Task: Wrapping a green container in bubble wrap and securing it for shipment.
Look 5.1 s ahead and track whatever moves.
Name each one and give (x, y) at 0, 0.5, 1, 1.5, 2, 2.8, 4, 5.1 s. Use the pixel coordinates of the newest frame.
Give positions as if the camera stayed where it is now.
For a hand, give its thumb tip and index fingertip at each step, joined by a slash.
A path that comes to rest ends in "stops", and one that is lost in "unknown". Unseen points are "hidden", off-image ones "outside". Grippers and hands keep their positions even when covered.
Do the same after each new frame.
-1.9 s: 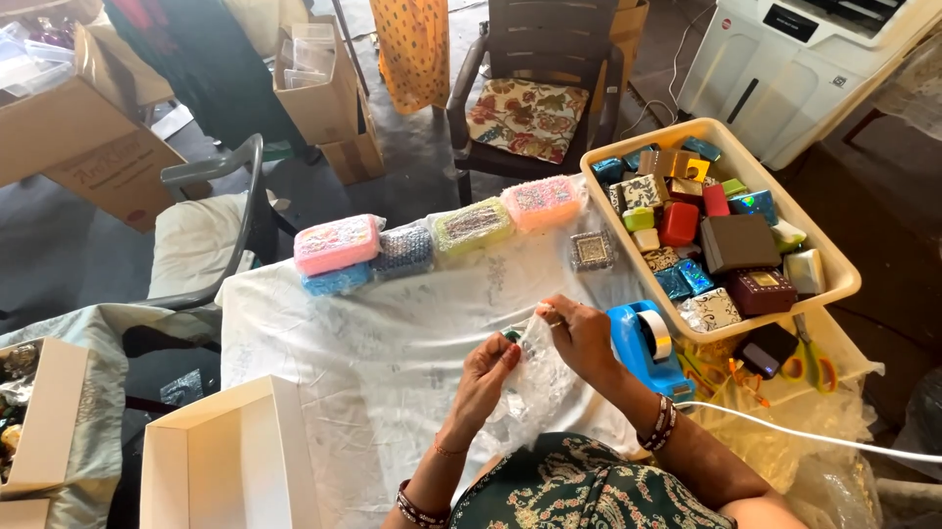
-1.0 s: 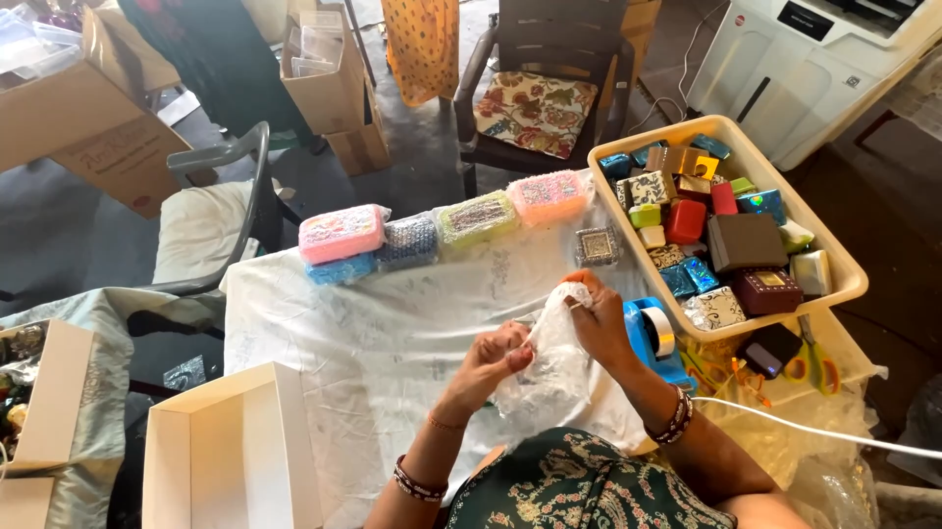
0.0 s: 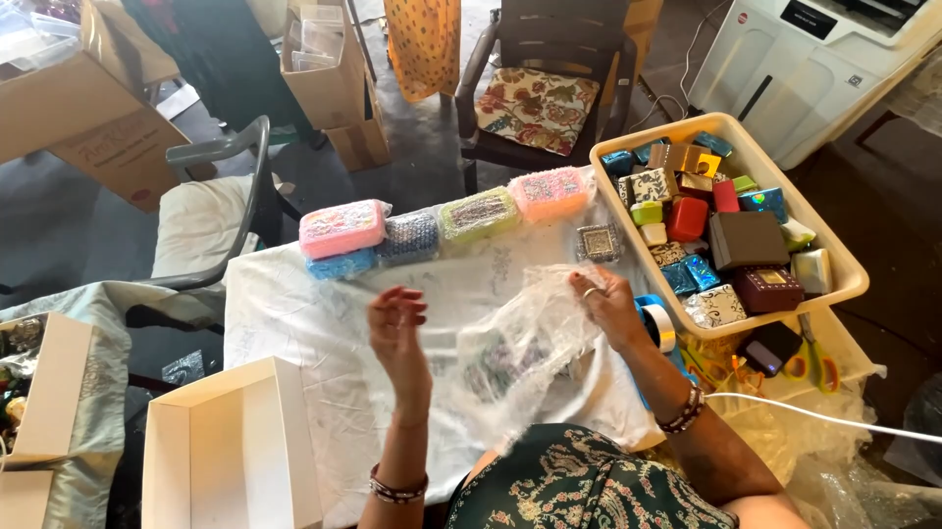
clear bubble wrap sheet: (527, 345) (501, 355) (501, 343) (477, 352) (489, 382) (511, 350) (453, 346) (485, 385)
green container with picture lid: (509, 363) (509, 363) (509, 363) (509, 363) (509, 363) (509, 363) (510, 364) (559, 302)
small crumpled white cloth: (565, 375) hidden hidden hidden hidden (569, 333) (603, 298) (603, 298)
left hand: (410, 304)/(403, 291) (502, 327)/(504, 315) (428, 328)/(433, 300) (358, 333)/(358, 310) (549, 366)/(528, 319) (532, 350)/(513, 334) (480, 359)/(477, 337) (482, 365)/(495, 348)
right hand: (576, 274)/(574, 287) (503, 368)/(513, 293) (572, 294)/(565, 279) (563, 291)/(568, 296) (532, 338)/(543, 340) (561, 370)/(547, 342) (501, 417)/(478, 370) (520, 346)/(490, 358)

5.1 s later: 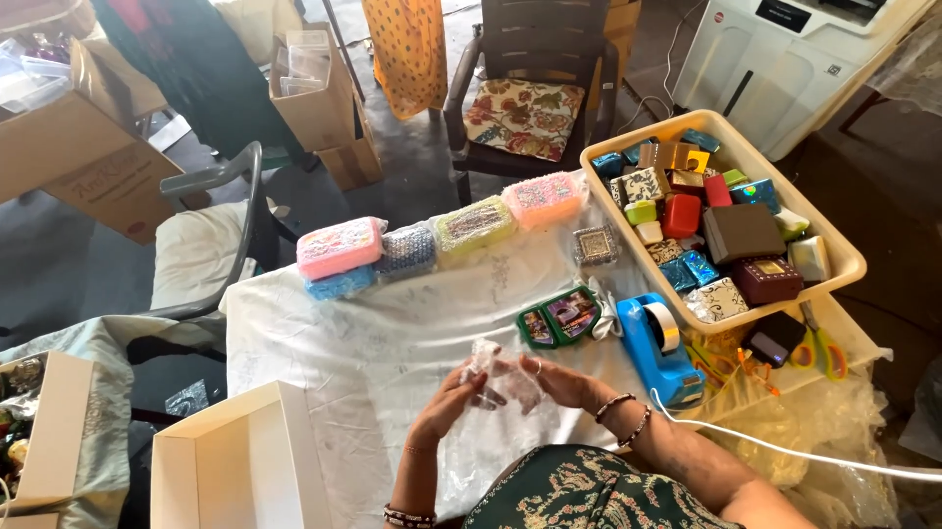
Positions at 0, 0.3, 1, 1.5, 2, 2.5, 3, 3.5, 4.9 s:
clear bubble wrap sheet: (489, 397) (515, 383) (422, 348) (484, 367) (490, 369) (501, 370) (512, 370) stops
left hand: (484, 377)/(497, 358) (477, 377)/(482, 359) (416, 327)/(419, 317) (540, 393)/(532, 363) (522, 407)/(511, 369) (527, 410)/(509, 373) (524, 409)/(504, 373) stops
right hand: (521, 355)/(492, 369) (545, 352)/(539, 339) (516, 341)/(521, 319) (534, 355)/(535, 347) (529, 358)/(532, 327) (523, 406)/(509, 373) (544, 387)/(482, 348) (677, 517)/outside (705, 525)/outside

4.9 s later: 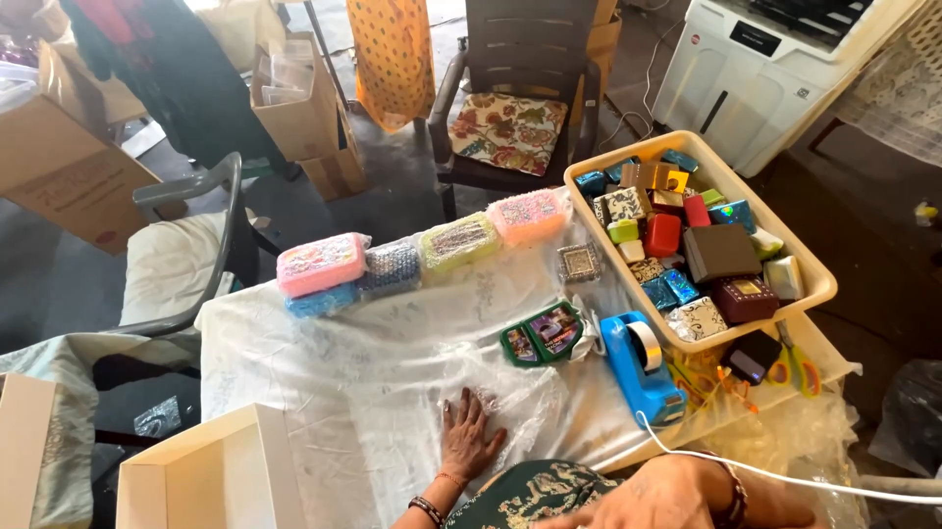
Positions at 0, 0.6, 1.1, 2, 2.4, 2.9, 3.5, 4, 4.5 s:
clear bubble wrap sheet: (500, 400) (500, 400) (500, 400) (500, 400) (492, 394) (487, 407) (489, 387) (492, 384) (488, 376)
left hand: (504, 430)/(487, 394) (506, 427)/(490, 395) (501, 427)/(491, 390) (501, 428)/(490, 392) (500, 429)/(490, 391) (462, 424)/(456, 396) (467, 370)/(451, 363) (487, 363)/(493, 353) (462, 346)/(458, 343)
right hand: outside (542, 461)/(524, 441) (559, 432)/(514, 300) (524, 415)/(516, 384) (490, 431)/(472, 393) (512, 413)/(501, 380) (510, 408)/(506, 379) (500, 345)/(488, 318) (515, 316)/(516, 313)

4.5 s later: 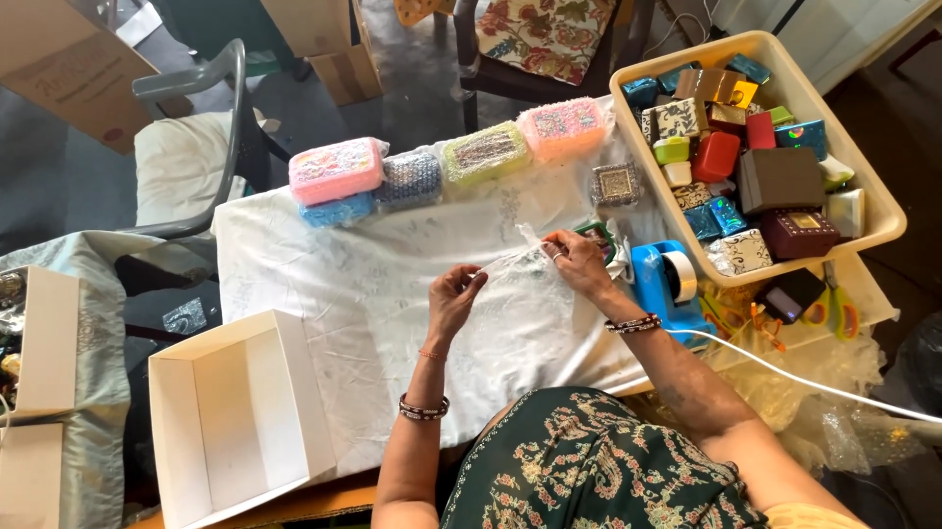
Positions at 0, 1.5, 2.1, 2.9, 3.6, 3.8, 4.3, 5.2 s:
clear bubble wrap sheet: (515, 309) (514, 330) (506, 335) (520, 325) (521, 329) (523, 333) (524, 340) (525, 353)
left hand: (485, 274)/(481, 271) (497, 278)/(499, 285) (517, 292)/(511, 288) (519, 296)/(516, 285) (519, 288)/(505, 287) (525, 292)/(511, 294) (505, 288)/(495, 288) (508, 288)/(502, 283)
right hand: (544, 246)/(545, 243) (532, 283)/(529, 271) (521, 282)/(526, 267) (535, 270)/(542, 258) (528, 276)/(527, 268) (543, 277)/(532, 270) (521, 287)/(521, 281) (526, 289)/(529, 271)

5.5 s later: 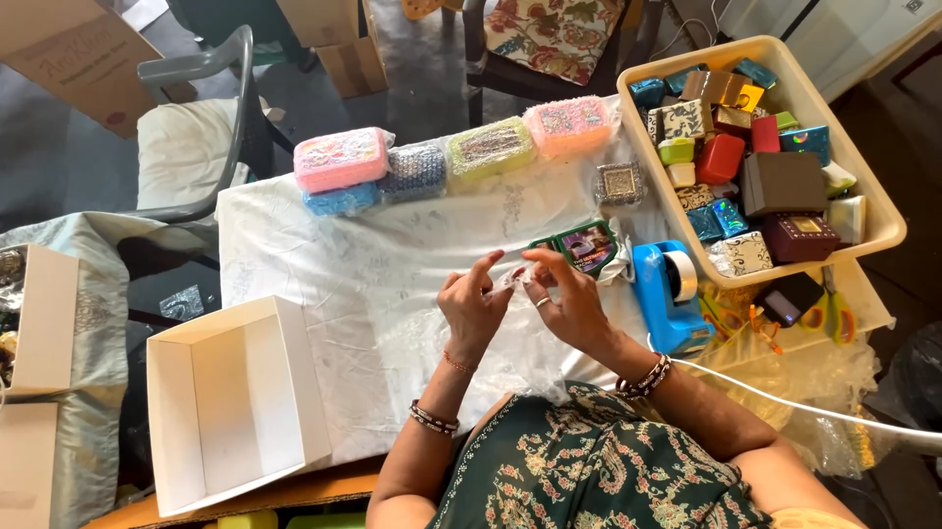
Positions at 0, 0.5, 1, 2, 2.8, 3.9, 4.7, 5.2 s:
clear bubble wrap sheet: (523, 341) (522, 341) (515, 344) (482, 366) (447, 367) (457, 377) (437, 317) (419, 299)
left hand: (504, 278)/(502, 253) (503, 297)/(513, 270) (506, 293)/(506, 290) (498, 297)/(494, 290) (506, 285)/(503, 273) (452, 247)/(459, 251) (489, 268)/(454, 207) (476, 279)/(475, 215)
right hand: (526, 280)/(527, 255) (536, 278)/(533, 267) (551, 269)/(537, 265) (539, 284)/(542, 280) (522, 303)/(522, 289) (535, 312)/(531, 309) (511, 277)/(517, 245) (491, 299)/(480, 286)

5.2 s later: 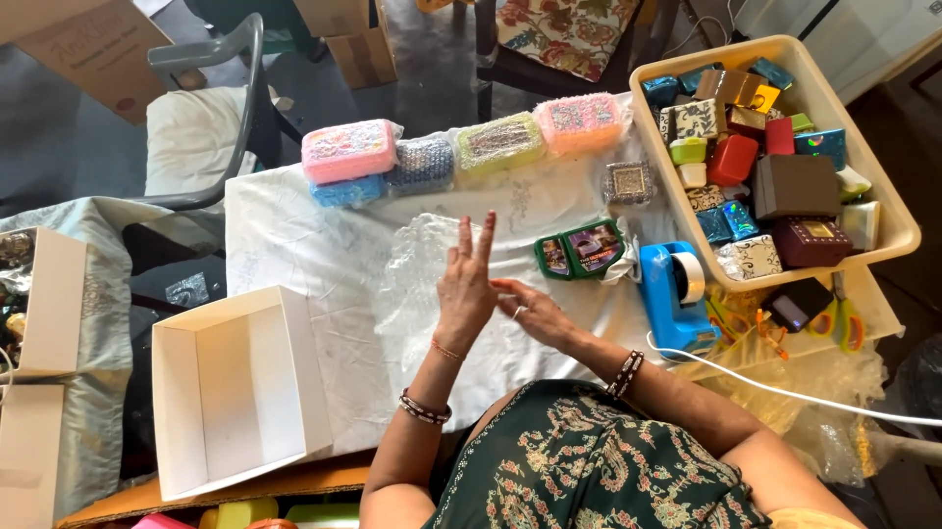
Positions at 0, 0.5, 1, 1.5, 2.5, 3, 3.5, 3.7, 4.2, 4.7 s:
clear bubble wrap sheet: (427, 294) (462, 295) (483, 277) (446, 308) (472, 324) (471, 323) (471, 321) (480, 321) (482, 310) (491, 290)
left hand: (485, 276)/(486, 211) (523, 306)/(512, 256) (514, 313)/(502, 277) (516, 325)/(514, 304) (512, 335)/(486, 293) (510, 335)/(484, 293) (510, 336)/(485, 290) (509, 330)/(484, 285) (519, 322)/(500, 287) (529, 340)/(510, 299)
right hand: (499, 297)/(488, 283) (525, 277)/(515, 281) (550, 260)/(541, 259) (524, 276)/(514, 279) (501, 353)/(483, 317) (523, 284)/(521, 254) (510, 334)/(507, 302) (528, 339)/(530, 300) (529, 339)/(531, 295) (535, 340)/(533, 297)

